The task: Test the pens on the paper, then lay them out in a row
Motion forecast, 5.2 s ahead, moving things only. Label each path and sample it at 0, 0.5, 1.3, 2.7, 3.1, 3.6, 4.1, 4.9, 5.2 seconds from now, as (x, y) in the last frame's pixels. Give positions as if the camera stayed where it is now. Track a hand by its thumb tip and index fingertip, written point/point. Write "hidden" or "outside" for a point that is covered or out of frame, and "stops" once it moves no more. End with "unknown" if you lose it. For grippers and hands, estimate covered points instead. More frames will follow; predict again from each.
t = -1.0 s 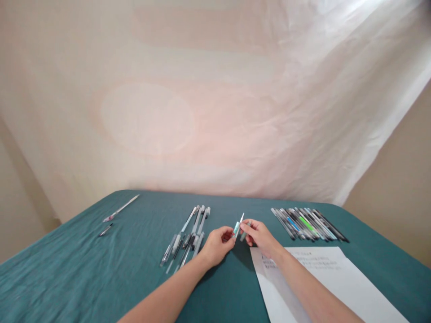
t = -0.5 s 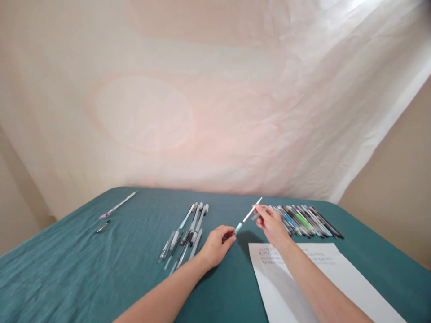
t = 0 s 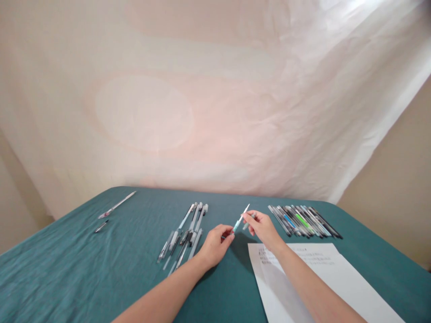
translucent pen tip section: (246, 225) (262, 205) (258, 208) hidden hidden hidden hidden hidden hidden
right hand: (246, 214)/(244, 218) (260, 207)/(259, 202) (256, 209)/(254, 208) (251, 212)/(246, 212) (251, 214)/(250, 218) (254, 212)/(249, 212) (253, 215)/(249, 211) (253, 221)/(254, 229) (256, 226)/(253, 224)

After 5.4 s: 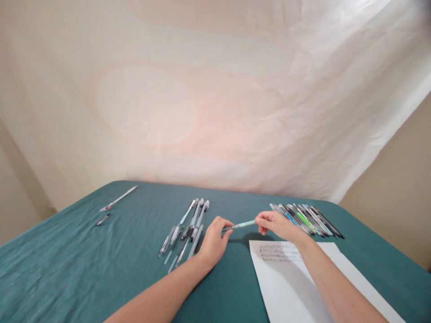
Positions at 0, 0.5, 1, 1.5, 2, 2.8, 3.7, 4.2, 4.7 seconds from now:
teal pen: (241, 225) (242, 225) (239, 229) (248, 226) (248, 226) (342, 235) (380, 263) stops
left hand: (230, 230)/(235, 228) (231, 230)/(235, 228) (236, 233)/(239, 230) (250, 256)/(257, 241) (251, 257)/(257, 239) (260, 283)/(264, 275) (263, 275)/(268, 273) stops
right hand: (258, 220)/(257, 226) (258, 218)/(259, 229) (248, 226)/(248, 226) (250, 219)/(245, 216) (248, 220)/(242, 215) (319, 230)/(318, 231) (353, 255)/(354, 264) stops

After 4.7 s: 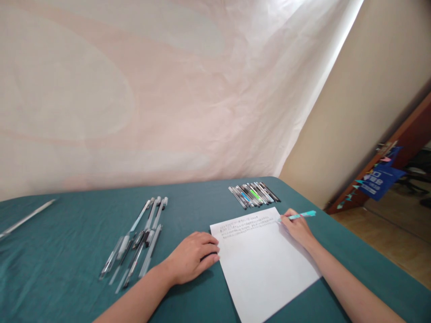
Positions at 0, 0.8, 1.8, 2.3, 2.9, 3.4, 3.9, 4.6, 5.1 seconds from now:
teal pen: (297, 216) (298, 216) (267, 240) (213, 240) (203, 227) (228, 194) (226, 196) (225, 203) (225, 203)
clear pen with gray grip: (151, 250) (151, 250) (151, 250) (151, 250) (151, 250) (151, 250) (151, 250) (145, 274) (170, 236)
left hand: (218, 258)/(224, 254) (217, 259)/(224, 255) (218, 264)/(225, 247) (227, 268)/(235, 258) (219, 259)/(222, 247) (217, 261)/(219, 237) (213, 254)/(218, 241) (144, 252)/(149, 244) (153, 256)/(161, 240)
right hand: (283, 217)/(285, 222) (285, 218)/(286, 222) (255, 229)/(250, 226) (207, 227)/(207, 225) (206, 226)/(206, 227) (232, 199)/(233, 197) (225, 199)/(226, 197) (194, 231)/(189, 232) (194, 233)/(188, 233)

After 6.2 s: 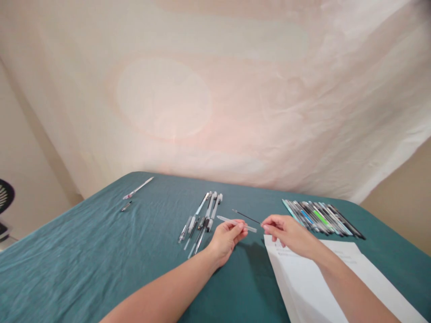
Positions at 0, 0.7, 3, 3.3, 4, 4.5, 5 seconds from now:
clear pen with gray grip: (238, 223) (236, 221) (245, 230) (242, 228) (236, 222) stops
thin black ink refill: (248, 217) (273, 228) hidden hidden hidden hidden hidden
small black pen end cap: hidden hidden hidden (222, 218) (257, 226) stops
right hand: (266, 227)/(263, 230) (295, 231)/(293, 236) (212, 228)/(208, 228) (226, 219)/(223, 219) (263, 228)/(259, 227) stops

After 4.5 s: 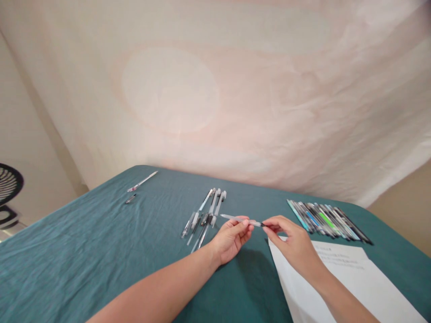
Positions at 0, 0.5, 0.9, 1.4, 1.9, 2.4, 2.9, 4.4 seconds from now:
right hand: (268, 229)/(264, 227) (266, 229)/(262, 228) (267, 229)/(260, 227) (266, 228)/(263, 235) (264, 228)/(264, 238) (266, 227)/(265, 238) (264, 228)/(262, 234) (264, 228)/(265, 245)

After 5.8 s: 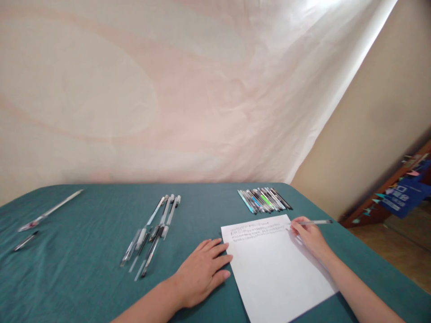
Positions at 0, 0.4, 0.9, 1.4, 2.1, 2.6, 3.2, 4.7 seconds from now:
clear pen with gray grip: (311, 223) (311, 224) (309, 224) (309, 224) (310, 225) (309, 225) (309, 225) (208, 225)
right hand: (293, 223)/(294, 226) (296, 225)/(297, 230) (295, 225)/(295, 229) (295, 225)/(296, 230) (295, 226)/(296, 230) (295, 226)/(296, 230) (296, 226)/(297, 230) (215, 228)/(203, 225)

